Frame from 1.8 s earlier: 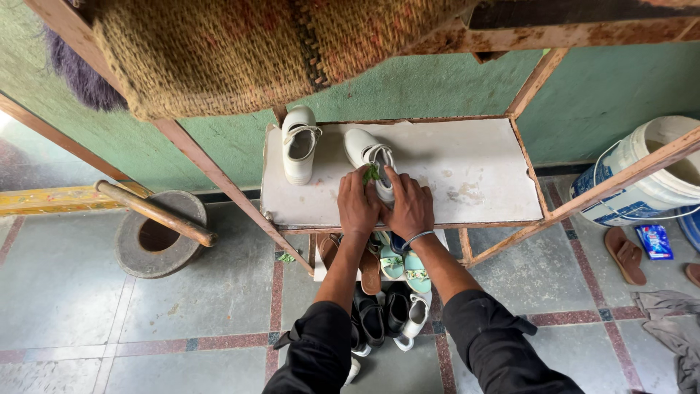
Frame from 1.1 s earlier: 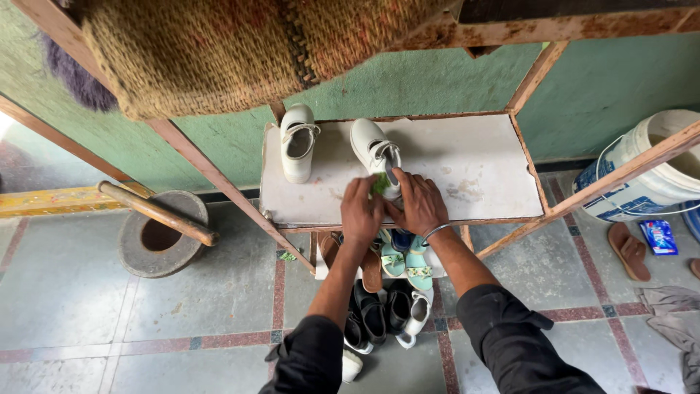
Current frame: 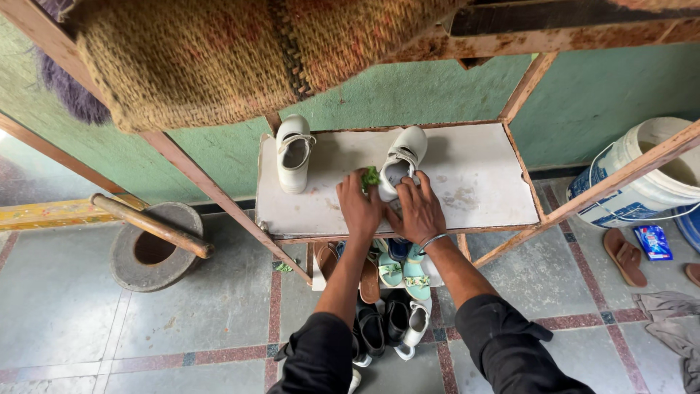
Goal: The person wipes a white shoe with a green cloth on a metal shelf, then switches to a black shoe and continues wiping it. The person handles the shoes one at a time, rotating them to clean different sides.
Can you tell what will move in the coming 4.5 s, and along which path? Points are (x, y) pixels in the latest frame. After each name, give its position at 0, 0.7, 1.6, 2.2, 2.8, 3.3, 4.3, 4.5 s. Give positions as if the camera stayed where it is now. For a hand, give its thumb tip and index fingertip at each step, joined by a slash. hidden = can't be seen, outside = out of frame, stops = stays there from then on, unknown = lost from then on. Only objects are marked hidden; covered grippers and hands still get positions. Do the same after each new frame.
white strap shoe: (401, 161) (408, 158) (407, 157) (404, 162) (388, 175) (394, 181) (386, 179) (385, 175)
green cloth: (370, 177) (384, 172) (387, 177) (379, 197) (380, 197) (377, 198) (383, 176) (385, 172)
left hand: (372, 184)/(368, 170) (378, 178)/(383, 162) (379, 181)/(385, 166) (373, 211)/(376, 192) (379, 206)/(378, 186) (373, 202)/(369, 185) (383, 196)/(384, 173) (393, 190)/(391, 176)
right hand: (387, 207)/(399, 186) (388, 207)/(398, 186) (390, 208)/(401, 188) (390, 207)/(403, 190) (396, 201)/(409, 180) (427, 181)/(430, 170) (391, 205)/(406, 188) (391, 207)/(407, 188)

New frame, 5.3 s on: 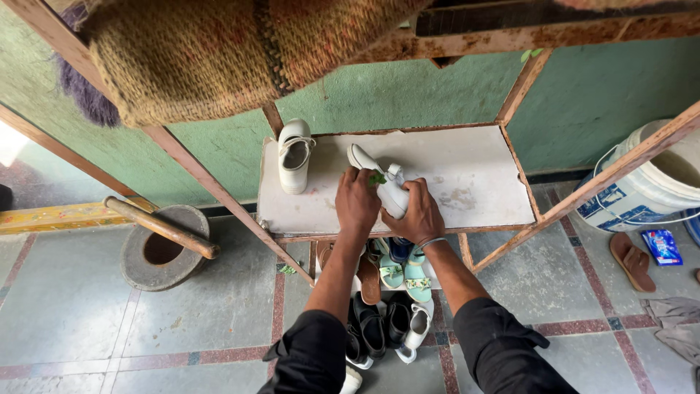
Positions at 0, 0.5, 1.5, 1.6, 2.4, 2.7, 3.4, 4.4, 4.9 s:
white strap shoe: (384, 183) (383, 180) (385, 185) (384, 185) (370, 191) (368, 194) (373, 194) (360, 186) (346, 170)
green cloth: (376, 180) (376, 176) (380, 181) (370, 168) (336, 174) (326, 179) hidden (305, 205) (305, 206)
left hand: (376, 185)/(379, 176) (374, 184)/(373, 174) (377, 187)/(377, 178) (365, 172)/(362, 165) (335, 179)/(333, 174) (329, 185)/(329, 179) (356, 200)/(357, 185) (310, 204)/(300, 204) (310, 204)/(301, 204)
right hand: (384, 209)/(405, 184) (388, 211)/(405, 181) (397, 216)/(407, 183) (394, 217)/(405, 182) (392, 215)/(393, 188) (394, 219)/(388, 192) (393, 221)/(386, 197) (354, 218)/(370, 197) (331, 205)/(344, 182)

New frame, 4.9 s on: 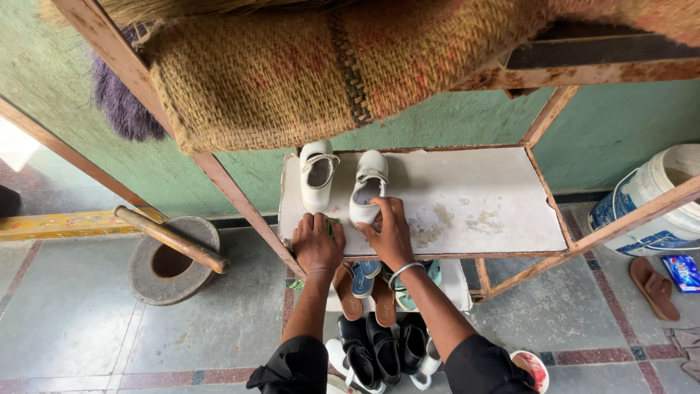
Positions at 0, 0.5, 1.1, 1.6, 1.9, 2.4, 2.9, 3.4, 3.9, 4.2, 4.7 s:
white strap shoe: (369, 187) (351, 175) stops
green cloth: (329, 224) (331, 224) (331, 223) (323, 227) hidden hidden hidden hidden hidden (405, 260) (428, 256)
black shoe: (358, 351) (358, 351) (358, 351) (358, 351) (358, 351) (349, 342) (368, 366) (417, 234) (419, 218) (420, 212) (419, 208)
left hand: (335, 222)/(326, 223) (335, 222)/(326, 224) (335, 221)/(326, 222) (331, 223)/(326, 225) (354, 320)/(344, 332) (361, 380)/(361, 368) (365, 357)/(367, 351) (414, 297)/(423, 285) (401, 251)/(412, 236) (413, 249)/(404, 235) (412, 240)/(397, 219)
right hand: (357, 225)/(372, 202) (345, 206)/(358, 181) (379, 231)/(386, 202) (399, 261)/(411, 230) (398, 263)/(408, 238) (401, 255)/(404, 237) (406, 259)/(411, 231) (440, 277)/(441, 247) (415, 250)/(430, 233) (418, 257)/(418, 248) (431, 263)/(432, 242)

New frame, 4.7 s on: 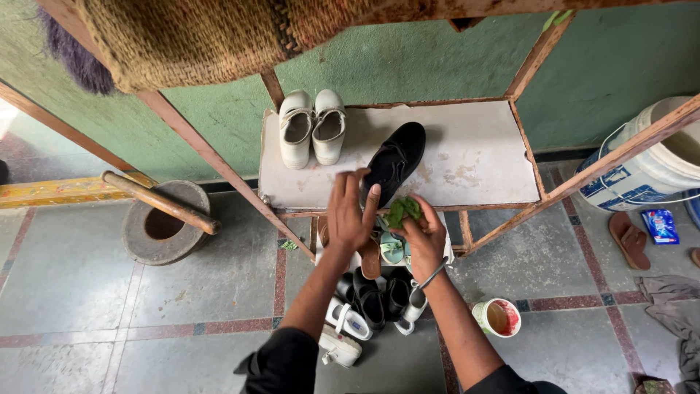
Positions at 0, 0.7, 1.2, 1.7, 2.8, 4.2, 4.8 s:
green cloth: (402, 210) (387, 190) (381, 208) (374, 200) (383, 209) (398, 191) (373, 202)
left hand: (381, 190)/(368, 171) (381, 209)/(365, 168) (381, 210)/(365, 165) (380, 209)/(365, 164) (386, 217)/(365, 166) (388, 218)/(363, 169) (377, 210)/(364, 167)
right hand: (405, 216)/(408, 196) (386, 194)/(385, 175) (380, 215)/(382, 200) (372, 206)/(376, 192) (393, 218)/(385, 205) (392, 193)/(398, 180) (370, 211)/(373, 202)

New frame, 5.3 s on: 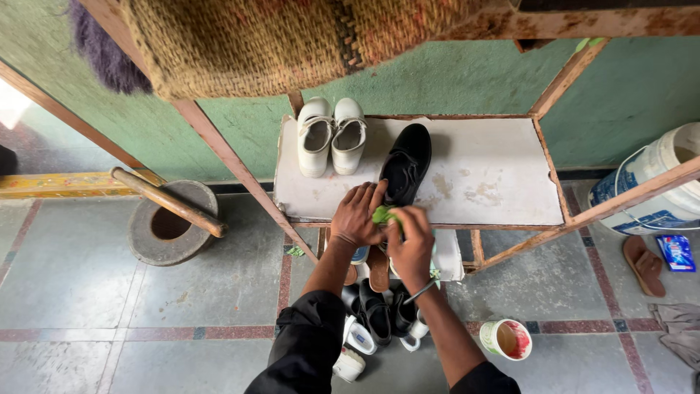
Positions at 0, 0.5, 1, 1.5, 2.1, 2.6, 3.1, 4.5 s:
green cloth: (384, 216) (407, 203) (418, 191) (408, 193) (384, 200) (372, 203) (456, 164) (452, 190)
black shoe: (405, 166) (399, 165) (399, 166) (401, 171) (405, 168) (408, 166) (410, 177) (408, 191)
left hand: (400, 221)/(381, 177) (399, 217)/(380, 181) (398, 209)/(378, 183) (386, 205)/(367, 179) (373, 200)/(367, 161) (381, 208)/(373, 165) (378, 213)/(379, 164) (398, 211)/(378, 170)
right hand: (396, 219)/(396, 212) (410, 206)/(411, 193) (412, 196)/(419, 184) (409, 195)/(411, 182) (382, 207)/(385, 193) (379, 205)/(374, 196) (459, 170)/(459, 160) (458, 179)/(462, 174)

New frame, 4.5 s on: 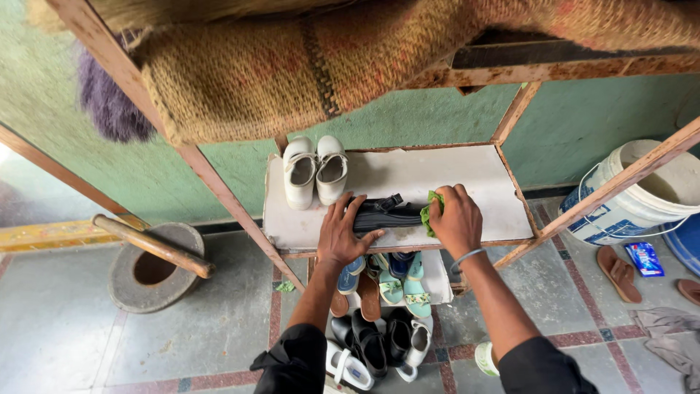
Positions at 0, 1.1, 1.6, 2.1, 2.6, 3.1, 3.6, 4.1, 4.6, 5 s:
green cloth: (431, 211) (365, 221) (395, 229) (406, 228) (467, 208) (434, 203) (407, 207) (468, 196) (440, 220) (389, 229)
left hand: (383, 234)/(361, 197) (379, 238)/(364, 203) (381, 237)/(371, 203) (378, 237)/(361, 210) (381, 234)/(365, 208) (381, 233)/(364, 206) (381, 234)/(364, 205) (379, 236)/(366, 205) (377, 239)/(370, 207) (380, 239)/(369, 213)
right hand: (435, 201)/(438, 196) (371, 227)/(372, 218) (399, 235)/(401, 227) (403, 227)/(407, 219) (475, 199)/(481, 190) (444, 198)/(446, 189) (412, 215)/(410, 209) (468, 206)/(464, 200) (436, 227)/(439, 223) (383, 241)/(386, 237)

